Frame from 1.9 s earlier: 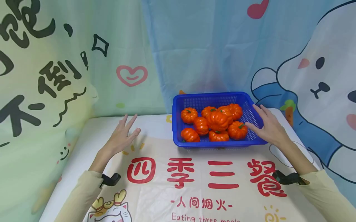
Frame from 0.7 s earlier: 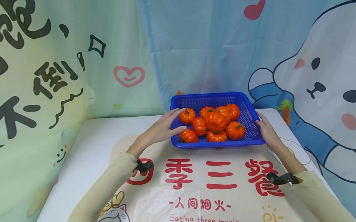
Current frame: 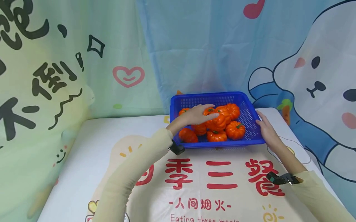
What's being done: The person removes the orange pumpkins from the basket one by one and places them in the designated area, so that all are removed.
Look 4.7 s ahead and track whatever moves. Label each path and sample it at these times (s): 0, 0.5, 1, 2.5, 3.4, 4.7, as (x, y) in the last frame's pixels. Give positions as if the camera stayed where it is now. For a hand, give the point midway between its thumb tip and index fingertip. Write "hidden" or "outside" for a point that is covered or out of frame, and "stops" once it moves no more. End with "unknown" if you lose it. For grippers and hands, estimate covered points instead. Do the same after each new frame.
small orange pumpkin: (216, 121) (216, 121) (216, 121) (177, 107) (152, 114) (132, 122)
left hand: (219, 110) (223, 115) (224, 115) (181, 104) (157, 113) (137, 120)

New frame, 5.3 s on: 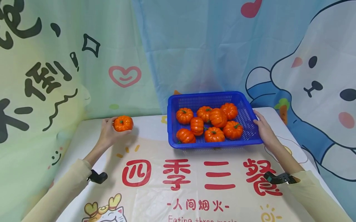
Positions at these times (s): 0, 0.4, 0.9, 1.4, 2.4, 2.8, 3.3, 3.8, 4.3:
small orange pumpkin: (123, 124) (113, 124) (100, 127) (99, 133) stops
left hand: (130, 124) (120, 124) (108, 127) (106, 132) (117, 146) (131, 164) (153, 161) (187, 150) (208, 130)

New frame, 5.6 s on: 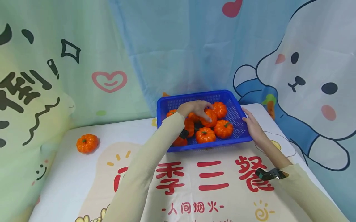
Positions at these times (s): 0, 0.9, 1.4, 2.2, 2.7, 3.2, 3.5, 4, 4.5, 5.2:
small orange pumpkin: (209, 118) (210, 114) (184, 114) (118, 125) (110, 130) stops
left hand: (216, 115) (216, 112) (189, 112) (124, 123) (115, 128) (117, 126) (117, 127) (118, 125) stops

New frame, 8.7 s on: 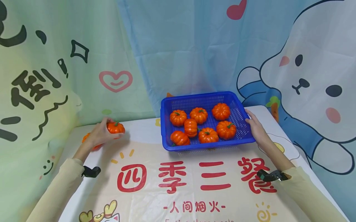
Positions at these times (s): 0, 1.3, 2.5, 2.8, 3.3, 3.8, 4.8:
small orange pumpkin: (116, 129) (118, 136) stops
small orange pumpkin: (190, 128) (190, 128) (190, 128) (190, 128) (190, 128) (191, 128) (148, 115)
left hand: (124, 127) (125, 134) (145, 140) (150, 141) (181, 120) (198, 125) (155, 114)

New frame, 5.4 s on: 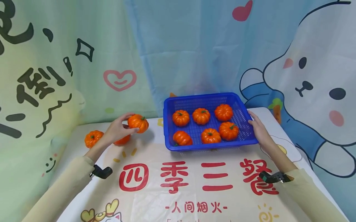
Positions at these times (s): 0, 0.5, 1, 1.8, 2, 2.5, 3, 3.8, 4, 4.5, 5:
small orange pumpkin: (138, 123) (140, 124) (141, 126) (146, 129) (148, 132) stops
left hand: (143, 121) (145, 121) (146, 125) (150, 129) (152, 131) (151, 131) (153, 134) (183, 130) (191, 129) (193, 135) (193, 135)

